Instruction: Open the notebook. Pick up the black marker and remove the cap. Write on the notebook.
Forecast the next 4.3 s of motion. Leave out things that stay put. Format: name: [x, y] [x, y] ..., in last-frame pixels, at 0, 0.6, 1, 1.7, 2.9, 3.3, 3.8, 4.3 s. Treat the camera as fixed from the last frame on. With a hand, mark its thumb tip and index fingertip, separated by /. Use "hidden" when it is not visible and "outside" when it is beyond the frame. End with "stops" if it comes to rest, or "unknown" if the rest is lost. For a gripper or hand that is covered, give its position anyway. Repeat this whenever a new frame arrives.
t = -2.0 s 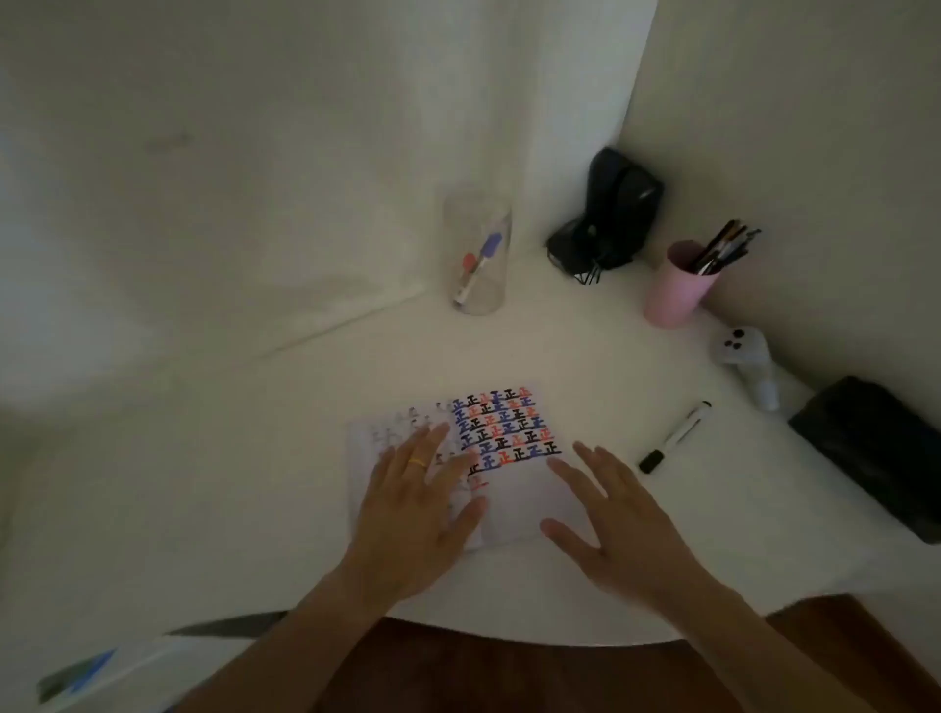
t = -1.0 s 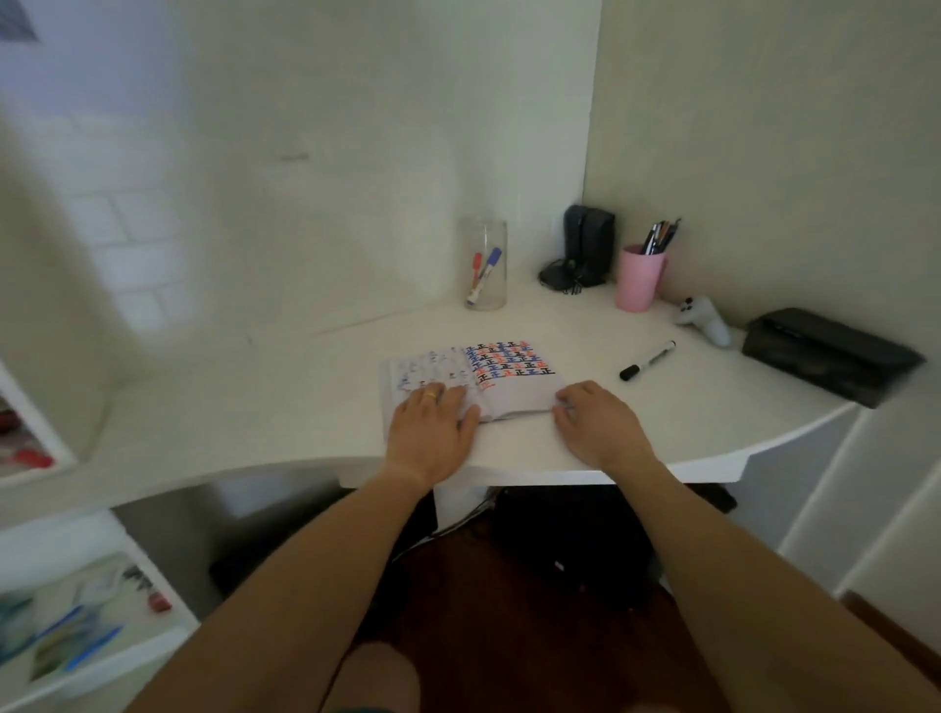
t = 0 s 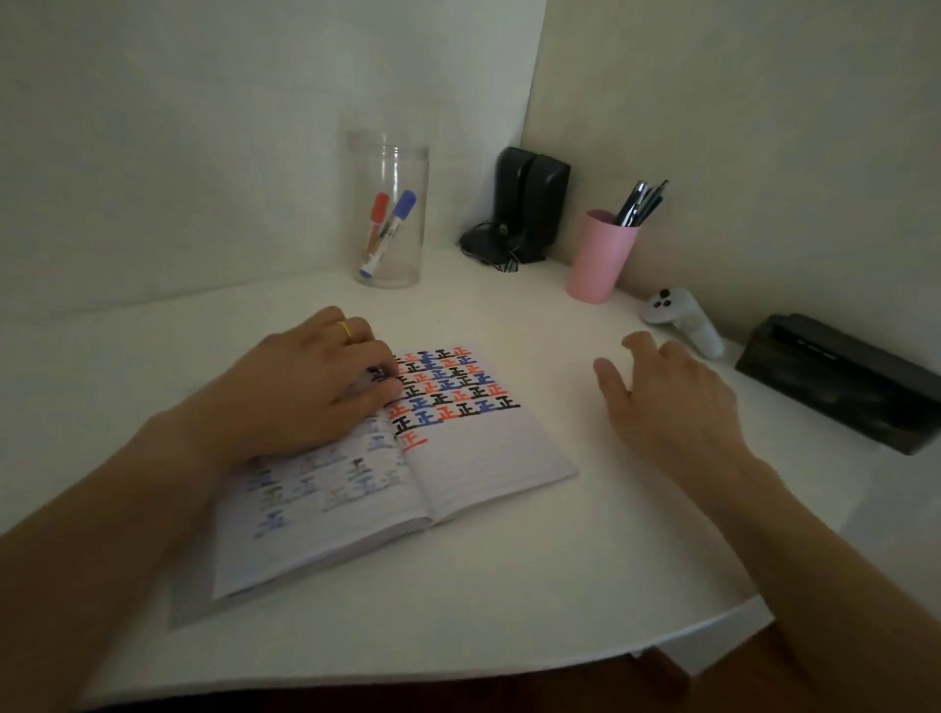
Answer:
black whiteboard marker: [562, 331] [443, 254] [466, 300] [460, 297] [494, 311] [515, 374] [511, 379] [519, 377]
black marker cap: [557, 372] [454, 324] [395, 311] [405, 335] [383, 378] [386, 391] stops
left hand: [403, 381]/[401, 369] [402, 377]/[398, 360] [407, 337]/[397, 289] [406, 310]/[396, 354] [399, 379]/[395, 362] [403, 389]/[405, 377] stops
right hand: [604, 364]/[631, 350] [448, 291]/[435, 266] [422, 311]/[423, 302] [437, 286]/[418, 314] [435, 345]/[435, 340] [456, 405]/[454, 405] stops

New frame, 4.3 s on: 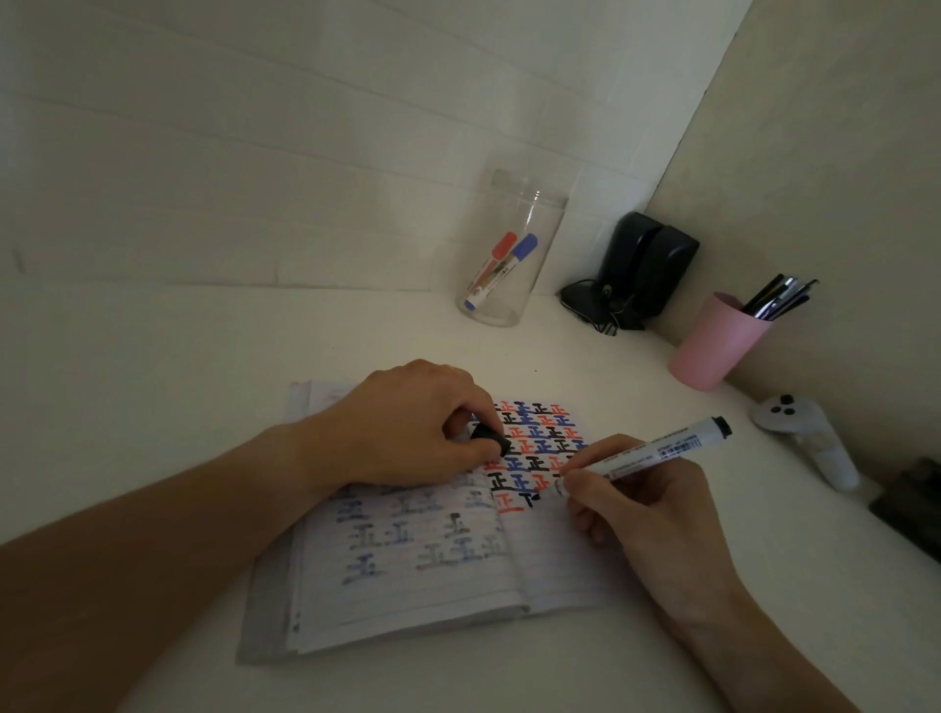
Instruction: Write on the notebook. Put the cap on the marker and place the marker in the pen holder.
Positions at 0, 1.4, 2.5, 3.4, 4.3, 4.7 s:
black whiteboard marker: [635, 460] [653, 446] [569, 376] [555, 379] [551, 262] [558, 146]
black marker cap: [491, 440] [491, 438] [458, 374] [468, 388] [535, 322] [528, 182]
left hand: [507, 445]/[507, 430] [508, 444]/[508, 427] [469, 376]/[487, 362] [481, 350]/[452, 404] [413, 340]/[404, 360] [399, 306]/[422, 319]
right hand: [565, 478]/[567, 481] [580, 463]/[587, 470] [573, 370]/[565, 360] [572, 363]/[530, 364] [561, 217]/[585, 161] [582, 105]/[603, 86]

